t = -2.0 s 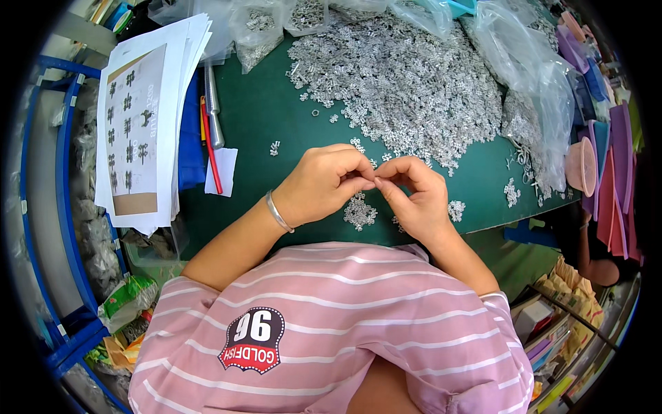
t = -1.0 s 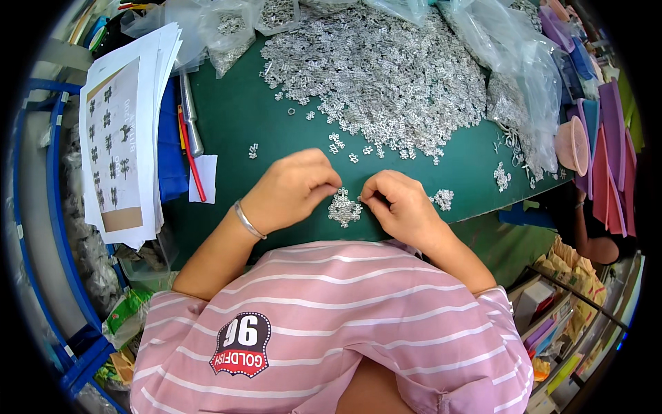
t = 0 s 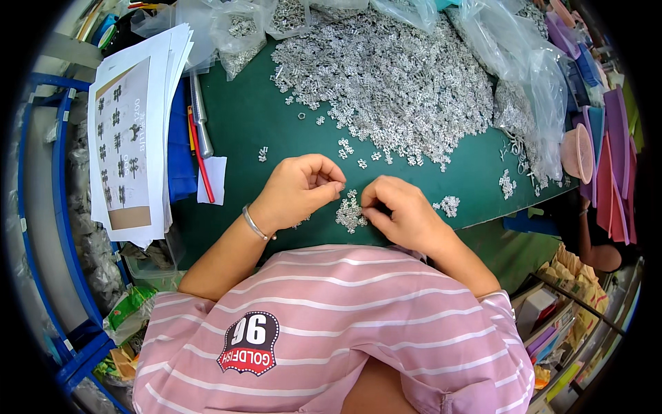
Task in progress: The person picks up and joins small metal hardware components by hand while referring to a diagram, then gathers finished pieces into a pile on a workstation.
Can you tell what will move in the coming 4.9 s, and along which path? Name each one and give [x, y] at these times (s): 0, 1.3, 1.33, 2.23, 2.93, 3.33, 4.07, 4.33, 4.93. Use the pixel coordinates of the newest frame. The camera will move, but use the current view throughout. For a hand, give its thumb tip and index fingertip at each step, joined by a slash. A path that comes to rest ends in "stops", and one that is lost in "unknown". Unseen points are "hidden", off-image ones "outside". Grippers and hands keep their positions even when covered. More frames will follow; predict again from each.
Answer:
left hand: [335, 187]/[339, 182] [337, 176]/[339, 166] [337, 175]/[339, 166] [333, 203]/[336, 199] [339, 226]/[343, 216] [332, 205]/[336, 199] [338, 220]/[341, 215] [339, 218]/[343, 215] [339, 198]/[340, 187]
right hand: [367, 213]/[370, 205] [462, 200]/[463, 192] [460, 202]/[460, 195] [361, 224]/[358, 217] [360, 223]/[357, 217] [362, 223]/[359, 218] [363, 222]/[358, 217] [372, 202]/[375, 198] [363, 211]/[361, 204]

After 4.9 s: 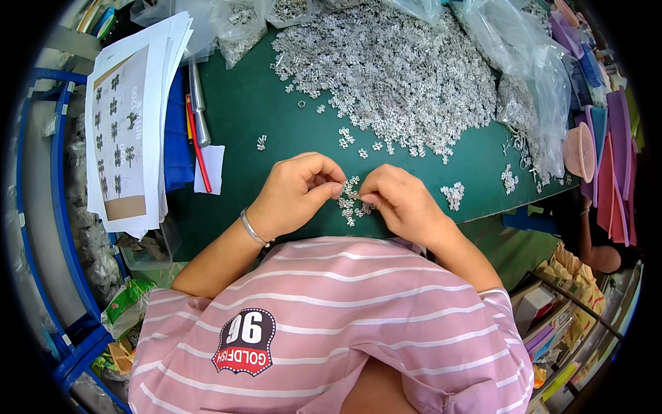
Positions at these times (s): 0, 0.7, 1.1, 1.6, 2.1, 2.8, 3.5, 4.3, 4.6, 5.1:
left hand: [339, 188]/[341, 177] [328, 167]/[328, 151] [323, 166]/[323, 156] [323, 165]/[321, 156] [320, 168]/[320, 160] [335, 196]/[343, 185] [339, 193]/[342, 186] [339, 184]/[347, 174] [344, 183]/[346, 174] [331, 180]/[334, 171]
right hand: [364, 201]/[362, 195] [455, 192]/[457, 186] [445, 178]/[449, 172] [460, 177]/[462, 174] [460, 161]/[460, 157] [383, 200]/[378, 195] [388, 194]/[383, 188] [360, 197]/[360, 192] [374, 178]/[373, 171] [366, 183]/[361, 175]

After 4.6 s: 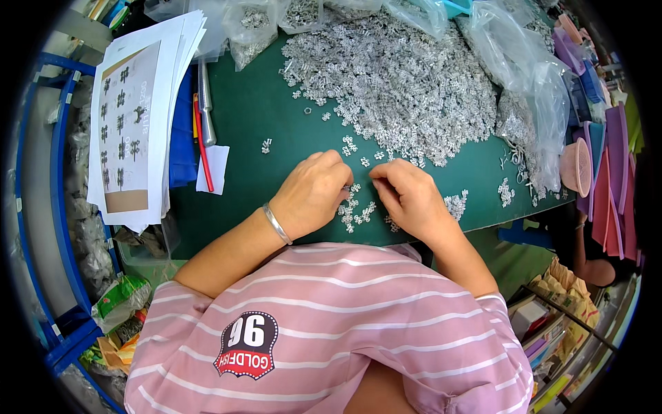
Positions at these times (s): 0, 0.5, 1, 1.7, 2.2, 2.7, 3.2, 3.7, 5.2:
left hand: [344, 190]/[347, 181] [332, 187]/[335, 178] [335, 190]/[335, 184] [340, 212]/[344, 207] [336, 194]/[338, 187] [345, 224]/[349, 217] [337, 221]/[343, 202] [341, 219]/[353, 208] [335, 158]/[334, 151]
right hand: [374, 187]/[373, 180] [366, 191]/[361, 184] [352, 199]/[350, 198] [377, 214]/[370, 208] [368, 214]/[366, 207] [383, 198]/[381, 193] [370, 225]/[371, 208] [399, 203]/[395, 190] [385, 168]/[385, 163]

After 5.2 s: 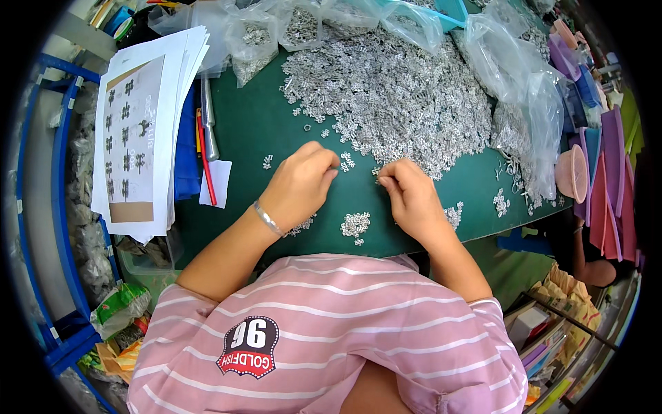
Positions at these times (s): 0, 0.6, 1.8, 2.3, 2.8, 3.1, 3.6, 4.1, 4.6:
left hand: [334, 173]/[333, 166] [323, 169]/[326, 162] [341, 163]/[348, 156] [340, 184]/[343, 174] stops
right hand: [382, 182]/[382, 177] [394, 186]/[390, 181] [375, 177]/[374, 170] [391, 176]/[387, 169] [385, 177]/[383, 170] [386, 173]/[385, 172] [377, 167]/[375, 161] [381, 155]/[380, 149] [407, 161]/[403, 163]

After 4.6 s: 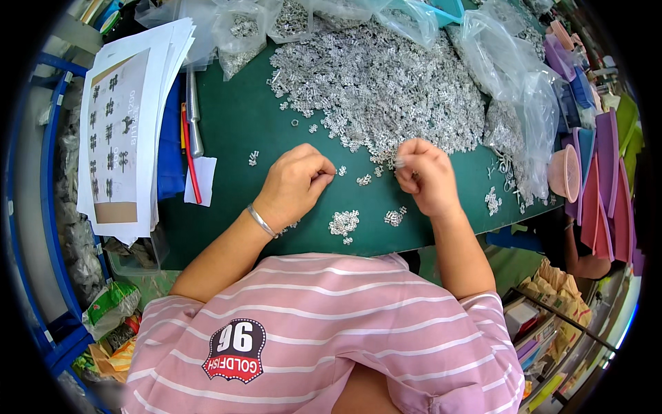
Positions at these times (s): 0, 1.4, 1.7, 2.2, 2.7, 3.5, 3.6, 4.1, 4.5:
left hand: [327, 175]/[329, 171] [326, 175]/[328, 171] [325, 176]/[328, 170] [324, 175]/[327, 170] [325, 176]/[328, 171] [315, 176]/[318, 172] [315, 176]/[318, 173] [313, 175]/[316, 172] [321, 177]/[324, 172]
right hand: [398, 158]/[393, 160] [395, 163]/[392, 156] [389, 168]/[388, 164] [372, 177]/[373, 173] [366, 190]/[365, 180] [499, 179]/[494, 187] [511, 181]/[505, 187] [527, 200]/[521, 191] [501, 183]/[500, 177]

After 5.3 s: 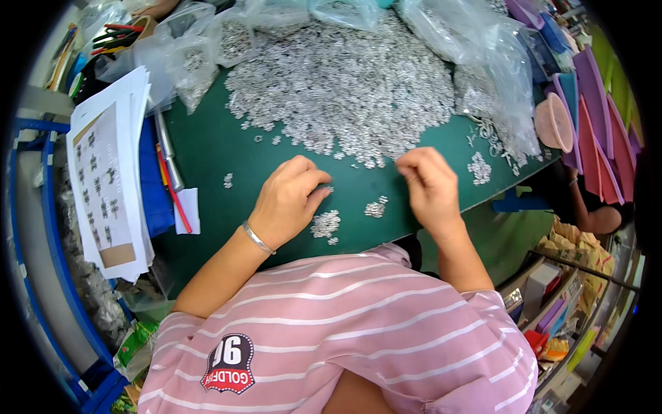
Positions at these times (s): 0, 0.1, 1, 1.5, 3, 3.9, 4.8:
left hand: [321, 188]/[323, 181] [323, 190]/[322, 183] [315, 212]/[313, 203] [293, 198]/[296, 193] [310, 158]/[309, 147] [295, 165]/[296, 160] [281, 147]/[280, 141]
right hand: [405, 169]/[402, 165] [443, 173]/[440, 167] [340, 180]/[328, 172] [325, 177]/[321, 171] [337, 162]/[326, 153] [326, 160]/[314, 154] [349, 195]/[343, 193]

